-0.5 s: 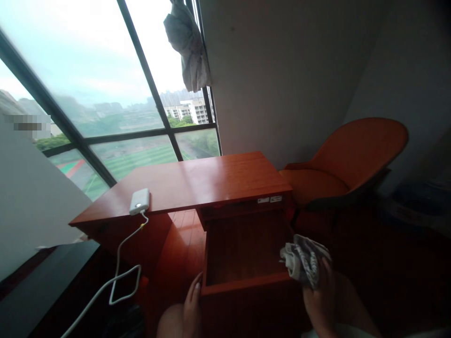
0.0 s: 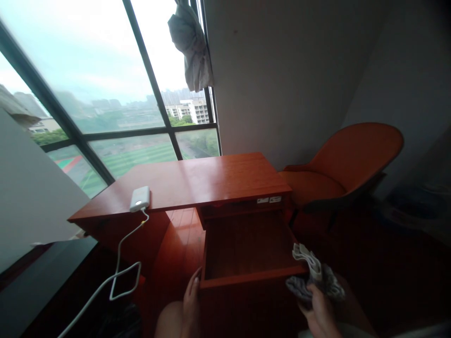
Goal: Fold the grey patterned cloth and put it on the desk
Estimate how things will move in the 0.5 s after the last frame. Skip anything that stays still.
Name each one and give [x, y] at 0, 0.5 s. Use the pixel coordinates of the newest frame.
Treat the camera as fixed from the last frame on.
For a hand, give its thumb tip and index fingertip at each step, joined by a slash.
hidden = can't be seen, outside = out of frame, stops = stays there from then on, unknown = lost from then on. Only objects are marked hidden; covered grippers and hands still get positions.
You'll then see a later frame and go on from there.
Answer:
grey patterned cloth: [292, 273] [279, 289]

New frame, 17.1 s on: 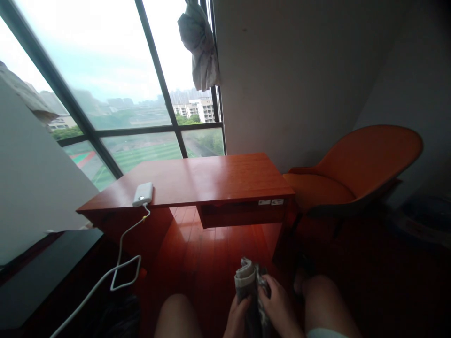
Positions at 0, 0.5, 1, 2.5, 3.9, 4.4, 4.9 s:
grey patterned cloth: [251, 293] [253, 292] [260, 301] [267, 308] [268, 314] [243, 275] [240, 178]
left hand: [253, 297]/[253, 291] [248, 291]/[250, 290] [246, 291]/[255, 290] [249, 291]/[261, 294] [263, 310]/[264, 299] [232, 272]/[236, 271] [248, 190]/[249, 190]
right hand: [259, 285]/[258, 281] [255, 292]/[250, 283] [269, 273]/[271, 265] [259, 280]/[261, 280] [242, 274]/[244, 276] [273, 265]/[270, 265] [279, 286]/[274, 287]

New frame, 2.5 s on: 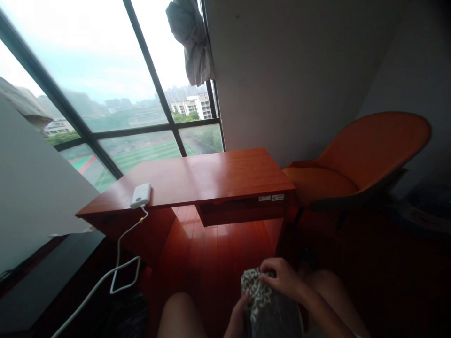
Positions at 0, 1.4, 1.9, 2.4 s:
grey patterned cloth: [269, 305] [269, 311] [244, 273] [237, 175]
left hand: [250, 289]/[263, 291] [265, 308]/[266, 296] [233, 270]/[237, 269] [246, 188]/[247, 187]
right hand: [260, 277]/[262, 277] [243, 272]/[245, 274] [275, 261]/[271, 261] [281, 281]/[276, 283]

